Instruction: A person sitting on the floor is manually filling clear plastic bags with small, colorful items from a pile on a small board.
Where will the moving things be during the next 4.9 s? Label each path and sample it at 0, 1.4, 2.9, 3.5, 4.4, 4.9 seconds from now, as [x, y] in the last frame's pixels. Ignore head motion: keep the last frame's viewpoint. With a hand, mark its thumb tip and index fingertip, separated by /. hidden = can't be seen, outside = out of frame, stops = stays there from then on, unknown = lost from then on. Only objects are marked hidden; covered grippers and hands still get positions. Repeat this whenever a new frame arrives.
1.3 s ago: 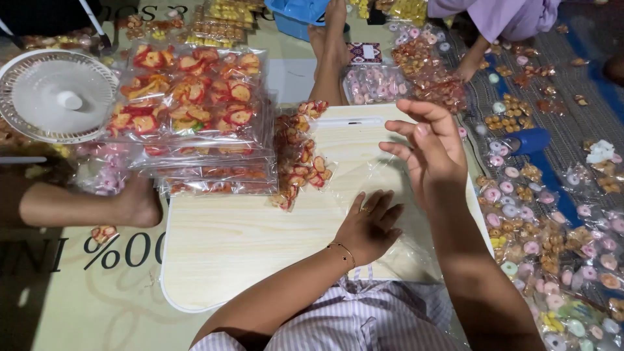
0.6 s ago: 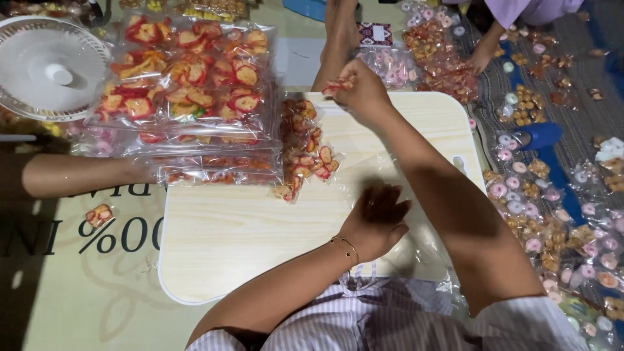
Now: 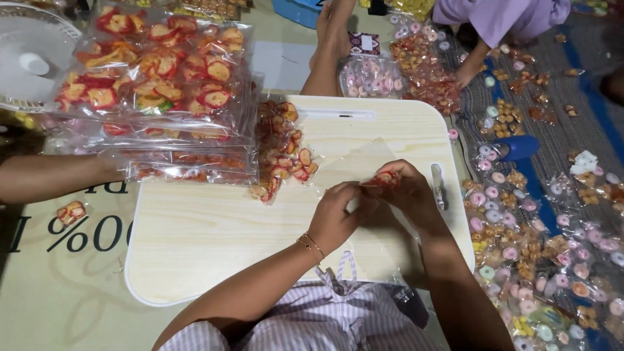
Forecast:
large clear plastic bag: [375, 200] [375, 200] [373, 191] [371, 188] stops
small packet of red and orange snacks: [384, 179] [370, 176] [428, 155] [463, 223] [382, 168] [346, 143]
left hand: [371, 206]/[368, 198] [364, 184]/[354, 160] [391, 243]/[397, 225] [388, 233]/[391, 214] [395, 219]/[401, 206] [403, 225]/[409, 213]
right hand: [369, 192]/[375, 173] [374, 178]/[371, 167] [445, 151]/[444, 147] [479, 218]/[490, 195] [388, 232]/[385, 219] [339, 190]/[339, 159]

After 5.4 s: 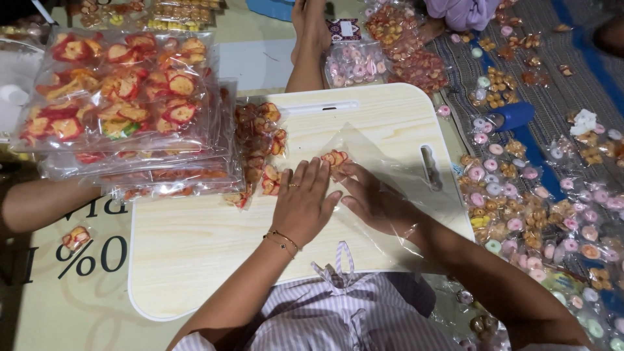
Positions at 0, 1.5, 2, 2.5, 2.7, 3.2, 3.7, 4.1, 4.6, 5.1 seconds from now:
large clear plastic bag: [371, 193] [368, 191] [368, 191] [370, 190] [368, 191] [368, 195] [366, 193] [363, 190] [363, 182] [363, 182]
small packet of red and orange snacks: [335, 162] [339, 144] [338, 143] [342, 141] [334, 137] stops
small packet of red and orange snacks: [273, 180] [273, 180] [273, 180] [273, 180] [273, 180] [273, 180] [273, 180] [273, 180] [279, 182] [358, 162]
left hand: [339, 193]/[325, 163] [333, 203]/[320, 170] [333, 203]/[321, 171] [334, 204]/[323, 170] [334, 204]/[322, 171] [329, 199]/[321, 167] [329, 195]/[332, 170] [354, 227]/[346, 213] [352, 223]/[341, 212] [323, 185]/[335, 180]
right hand: [347, 200]/[339, 179] [342, 184]/[342, 153] [342, 184]/[343, 154] [343, 188]/[341, 159] [350, 195]/[346, 167] [395, 240]/[389, 210] [417, 230]/[415, 217] [311, 196]/[305, 187] [290, 195]/[294, 177] [358, 173]/[371, 154]

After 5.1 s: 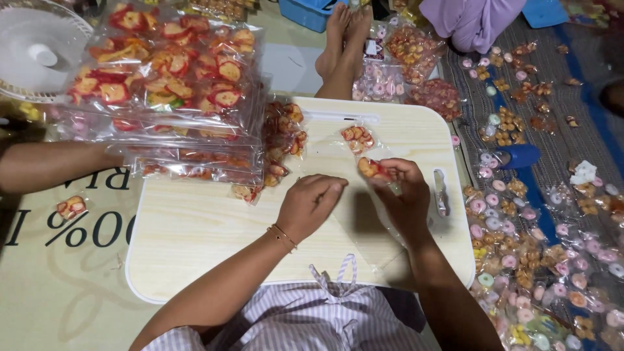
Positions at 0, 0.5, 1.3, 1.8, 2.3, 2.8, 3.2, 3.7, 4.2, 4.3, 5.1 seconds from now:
small packet of red and orange snacks: [373, 170] [351, 183] [348, 190] [349, 191] [342, 192] [341, 195] [346, 194] [344, 194] [343, 194] [343, 189] [345, 179]
left hand: [336, 188]/[347, 185] [342, 193]/[338, 172] [343, 193]/[340, 184] [348, 200]/[345, 185] [350, 204]/[341, 189] [346, 202]/[338, 191] [348, 201]/[339, 187] [346, 200]/[340, 186] [346, 199]/[337, 188] [345, 197]/[337, 186] [344, 193]/[333, 180]
right hand: [370, 181]/[384, 164] [359, 187]/[368, 157] [345, 195]/[343, 191] [355, 191]/[354, 182] [353, 193]/[347, 183] [355, 195]/[345, 186] [352, 197]/[347, 179] [353, 198]/[349, 183] [353, 197]/[349, 183] [354, 194]/[350, 181] [347, 187]/[345, 178]

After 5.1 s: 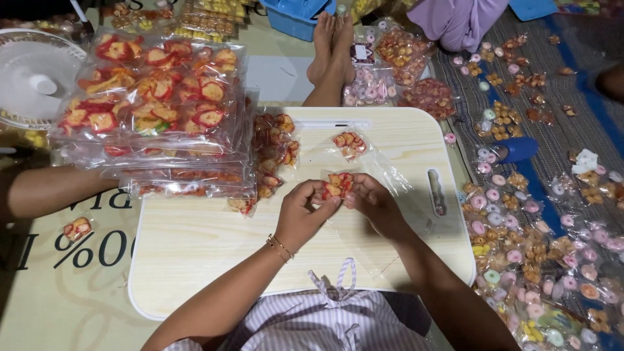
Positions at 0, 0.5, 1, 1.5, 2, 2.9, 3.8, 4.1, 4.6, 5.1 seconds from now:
left hand: [339, 201]/[327, 189] [343, 207]/[332, 191] [337, 199]/[329, 200] [335, 204]/[330, 196] [334, 196]/[324, 186] [337, 198]/[334, 181] [348, 208]/[340, 185] [345, 207]/[330, 183] [335, 195]/[332, 184] [338, 200]/[330, 193]
right hand: [341, 195]/[340, 185] [346, 200]/[348, 192] [346, 200]/[343, 189] [347, 201]/[345, 189] [359, 188]/[357, 185] [347, 197]/[347, 194] [345, 200]/[353, 190] [341, 211]/[345, 194] [350, 197]/[350, 178] [349, 198]/[345, 189]

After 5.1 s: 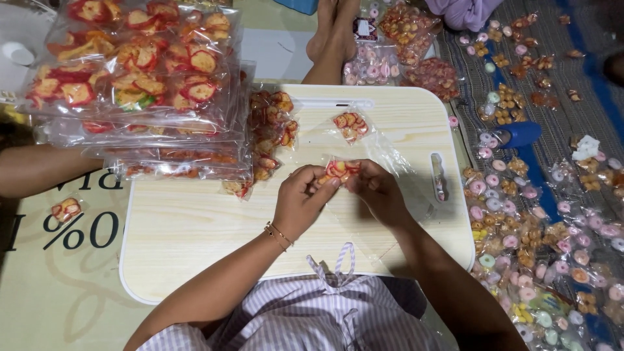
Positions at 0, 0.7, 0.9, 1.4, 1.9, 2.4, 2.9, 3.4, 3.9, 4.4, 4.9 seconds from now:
left hand: [337, 182]/[329, 176] [350, 193]/[338, 157] [345, 188]/[332, 151] [334, 178]/[337, 163] [339, 184]/[330, 184] [342, 184]/[330, 187] [342, 181]/[324, 176] [339, 184]/[331, 160] [336, 181]/[332, 169] [335, 180]/[330, 177] [338, 182]/[332, 180]
right hand: [349, 181]/[344, 171] [347, 174]/[351, 158] [350, 178]/[343, 163] [344, 177]/[343, 168] [351, 177]/[350, 177] [346, 182]/[340, 176] [350, 176]/[349, 168] [342, 188]/[340, 172] [346, 179]/[343, 174] [352, 175]/[349, 171] [347, 175]/[343, 167]

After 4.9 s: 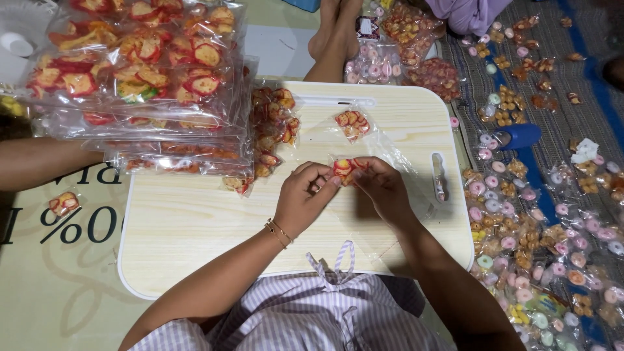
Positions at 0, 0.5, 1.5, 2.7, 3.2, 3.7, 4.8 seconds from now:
large clear plastic bag: [371, 178] [371, 178] [365, 175] [363, 175] [355, 184] [352, 189] [358, 184]
small packet of red and orange snacks: [346, 170] [345, 171] [442, 159] [399, 197] [372, 188] [347, 179] [322, 161]
left hand: [339, 179]/[333, 177] [339, 181]/[333, 177] [384, 242]/[384, 203] [387, 213]/[400, 187] [395, 221]/[403, 188] [332, 185]/[324, 150] [317, 177]/[320, 147]
right hand: [348, 172]/[344, 165] [351, 174]/[351, 169] [454, 156]/[489, 115] [395, 210]/[396, 185] [374, 194]/[372, 171] [353, 201]/[351, 176] [339, 180]/[329, 164]

